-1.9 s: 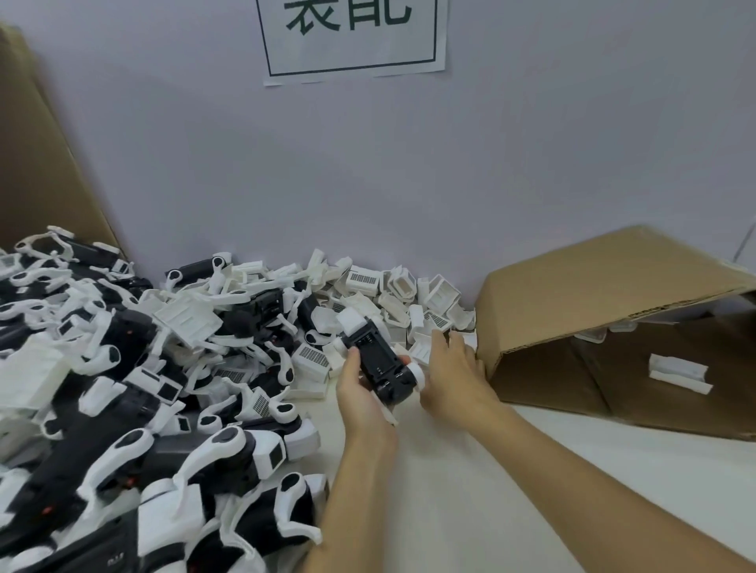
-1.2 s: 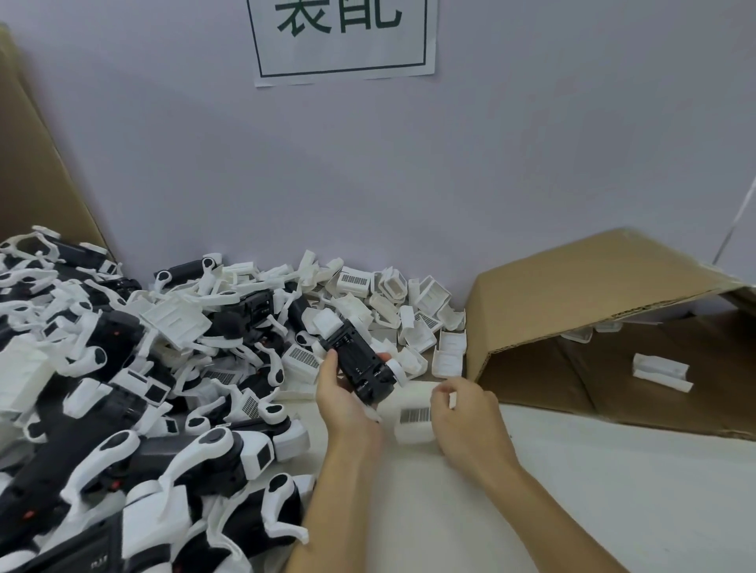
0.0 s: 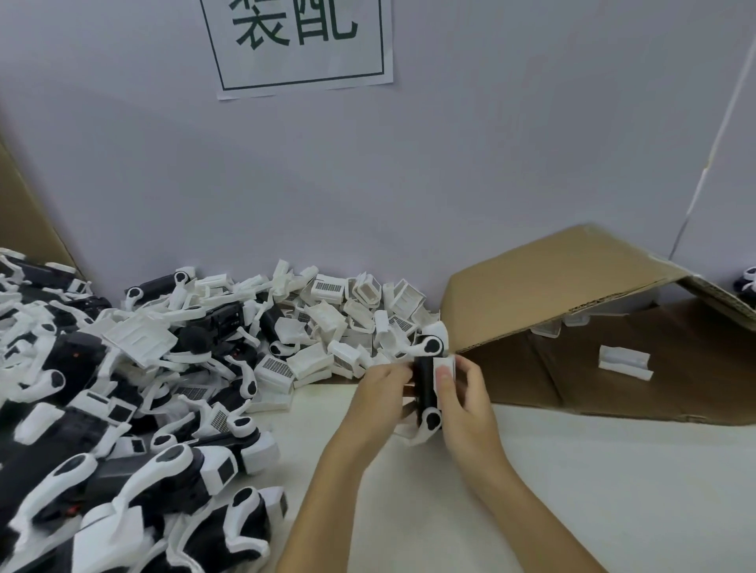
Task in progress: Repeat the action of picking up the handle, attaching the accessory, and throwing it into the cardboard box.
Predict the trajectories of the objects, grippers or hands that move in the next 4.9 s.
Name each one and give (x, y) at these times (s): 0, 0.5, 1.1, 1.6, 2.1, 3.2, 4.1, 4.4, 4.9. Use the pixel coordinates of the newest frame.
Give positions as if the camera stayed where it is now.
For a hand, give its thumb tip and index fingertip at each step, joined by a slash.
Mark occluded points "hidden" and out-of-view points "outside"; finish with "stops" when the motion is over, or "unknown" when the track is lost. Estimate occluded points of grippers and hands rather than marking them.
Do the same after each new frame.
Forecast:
black and white handle with folding legs: (428, 384) (424, 373) (434, 367) (425, 374) (404, 372) (404, 381) (418, 390) (425, 392) (420, 387)
white vented cover: (445, 376) hidden hidden (446, 372) (435, 365) (407, 375) (420, 388) (425, 390) (419, 386)
left hand: (407, 374)/(433, 382) (387, 334)/(398, 330) (405, 319)/(410, 323) (397, 354)/(407, 386) (383, 346)/(408, 346) (394, 348)/(413, 349) (409, 356)/(431, 372) (413, 357)/(434, 377) (410, 367)/(429, 366)
right hand: (439, 365)/(440, 355) (440, 351)/(408, 363) (444, 345)/(399, 347) (434, 357)/(439, 344) (427, 357)/(427, 355) (418, 371)/(412, 355) (434, 356)/(401, 372) (431, 360)/(404, 379) (423, 368)/(402, 370)

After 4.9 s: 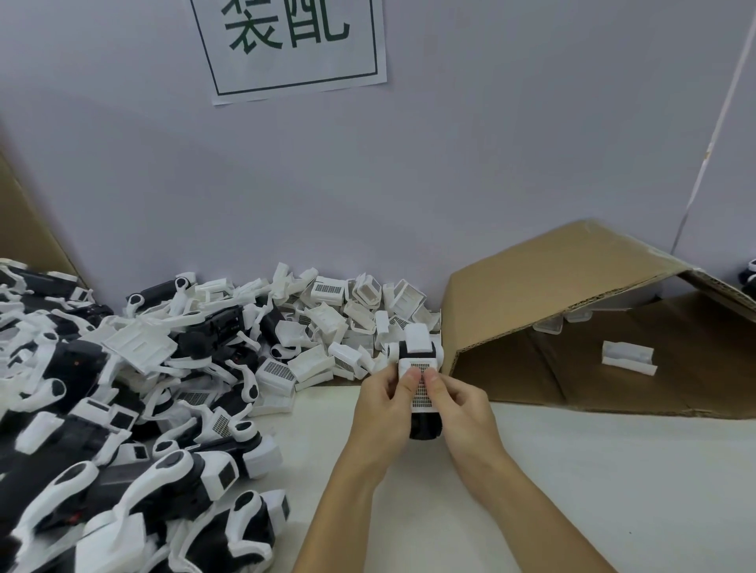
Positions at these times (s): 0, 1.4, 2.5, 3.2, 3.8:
black and white handle with folding legs: (422, 388) (416, 358) (398, 369) (403, 366) (489, 211)
white vented cover: (421, 386) (415, 353) (395, 367) (406, 357) hidden
left hand: (411, 367)/(430, 366) (366, 338)/(400, 367) (362, 338)/(377, 342) (333, 337)/(353, 351) (320, 390)/(339, 375)
right hand: (424, 368)/(403, 371) (419, 377)/(419, 362) (399, 395)/(412, 357) (416, 372)/(417, 359) (522, 239)/(476, 231)

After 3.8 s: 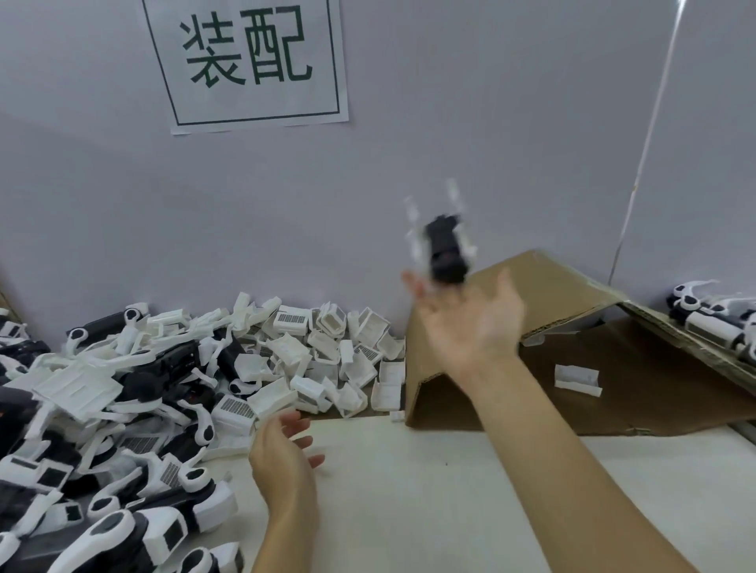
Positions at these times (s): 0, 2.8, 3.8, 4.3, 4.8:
black and white handle with folding legs: (444, 248) hidden (644, 300) stops
black and white handle with folding legs: hidden (309, 499) (320, 429) (380, 409) (348, 400)
left hand: (280, 428)/(301, 411) (384, 433)/(390, 427) (311, 394)/(328, 396) (362, 397)/(353, 394) (344, 393)/(352, 388)
right hand: (475, 274)/(433, 266) (299, 431)/(278, 445) (402, 415)/(394, 384) (348, 452)/(373, 393) (348, 452)/(379, 380)

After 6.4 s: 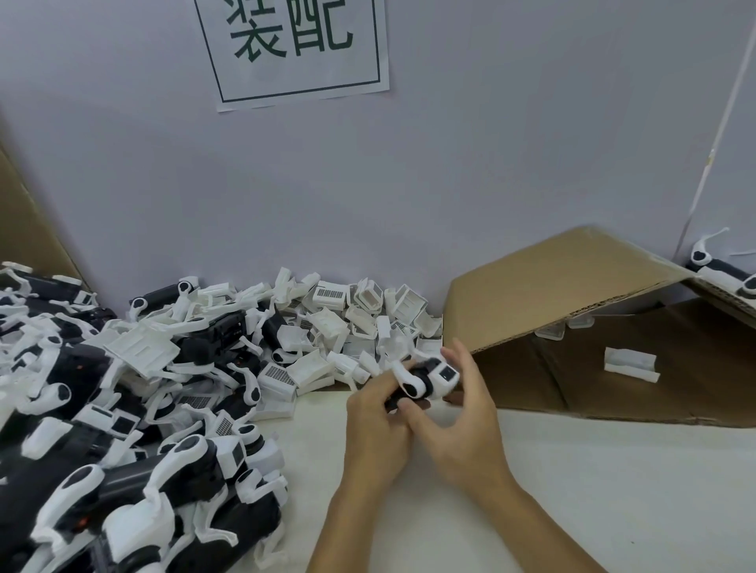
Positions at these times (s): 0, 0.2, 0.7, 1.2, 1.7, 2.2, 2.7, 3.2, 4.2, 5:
black and white handle with folding legs: (422, 382) (436, 392) (433, 382) (353, 391) (389, 375) (397, 377) (399, 375) (398, 376) (398, 377) (403, 360)
left hand: (411, 403)/(432, 362) (414, 408)/(442, 365) (413, 396)/(427, 372) (363, 359)/(371, 372) (377, 367)/(389, 363) (387, 369)/(398, 365) (392, 369)/(400, 360) (389, 371)/(400, 364) (389, 371)/(400, 364) (384, 368)/(402, 370)
right hand: (402, 404)/(443, 342) (402, 400)/(438, 353) (406, 393)/(445, 344) (420, 400)/(410, 379) (406, 399)/(403, 378) (411, 410)/(398, 383) (408, 402)/(402, 381) (413, 415)/(400, 383) (416, 415)/(399, 383) (418, 399)/(417, 362)

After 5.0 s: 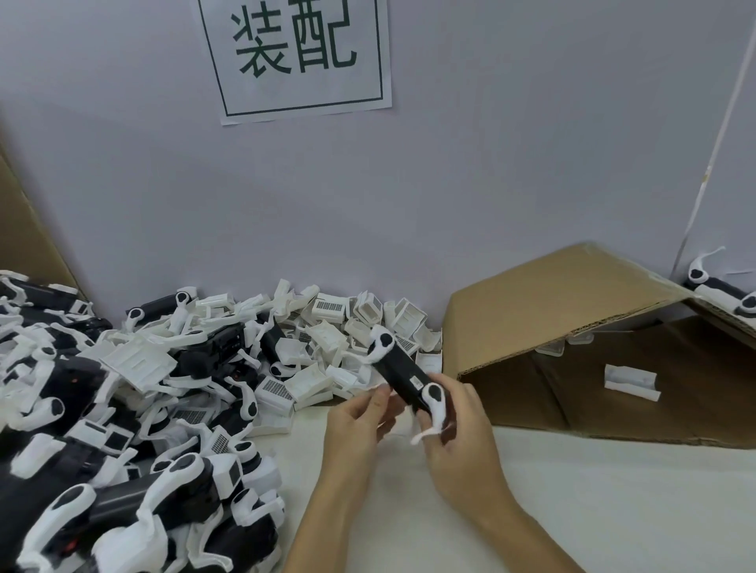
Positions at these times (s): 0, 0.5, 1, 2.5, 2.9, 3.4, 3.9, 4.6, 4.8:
black and white handle with folding legs: (404, 377) (350, 395) (351, 391) (412, 400) (410, 399) (417, 409) (424, 408) stops
white vented cover: (425, 384) (425, 384) (408, 396) (425, 402) (418, 402) (418, 408) (424, 412) stops
left hand: (384, 384)/(403, 387) (347, 392)/(363, 387) (346, 389)/(363, 384) (412, 385)/(422, 367) (410, 380)/(425, 369) (401, 380)/(427, 384) (414, 381)/(433, 386) (410, 379)/(433, 399) (412, 378)/(436, 400)
right hand: (418, 417)/(418, 379) (416, 426)/(398, 401) (401, 426)/(392, 406) (414, 394)/(429, 368) (405, 403)/(424, 369) (431, 387)/(405, 407) (434, 383)/(408, 388) (434, 381)/(405, 399) (436, 382)/(407, 397)

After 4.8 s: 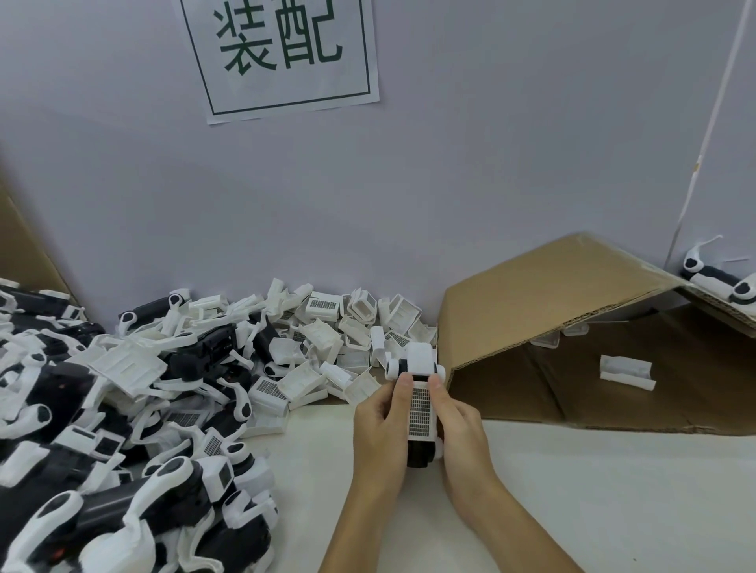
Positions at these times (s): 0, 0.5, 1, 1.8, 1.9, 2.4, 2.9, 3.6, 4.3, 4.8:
black and white handle with folding legs: (419, 406) (419, 408) (415, 404) (410, 397) (409, 396) (409, 393) (407, 392) (409, 372) (383, 408) outside
white vented cover: (419, 410) (419, 410) (415, 406) (409, 397) (408, 395) (409, 393) (407, 390) (408, 364) hidden hidden
left hand: (404, 374)/(429, 396) (402, 372)/(432, 394) (402, 375)/(426, 390) (397, 383)/(418, 382) (397, 381)/(418, 380) (402, 397)/(411, 375) (402, 392)/(412, 374) (355, 367)/(350, 365) (311, 372)/(309, 352) (336, 386)/(344, 370)
right hand: (427, 377)/(400, 393) (429, 375)/(398, 397) (422, 377)/(393, 394) (417, 381)/(391, 391) (416, 381)/(391, 386) (415, 389)/(396, 383) (416, 385)/(394, 382) (409, 382)/(414, 376) (384, 400)/(377, 417) (448, 330)/(426, 335)

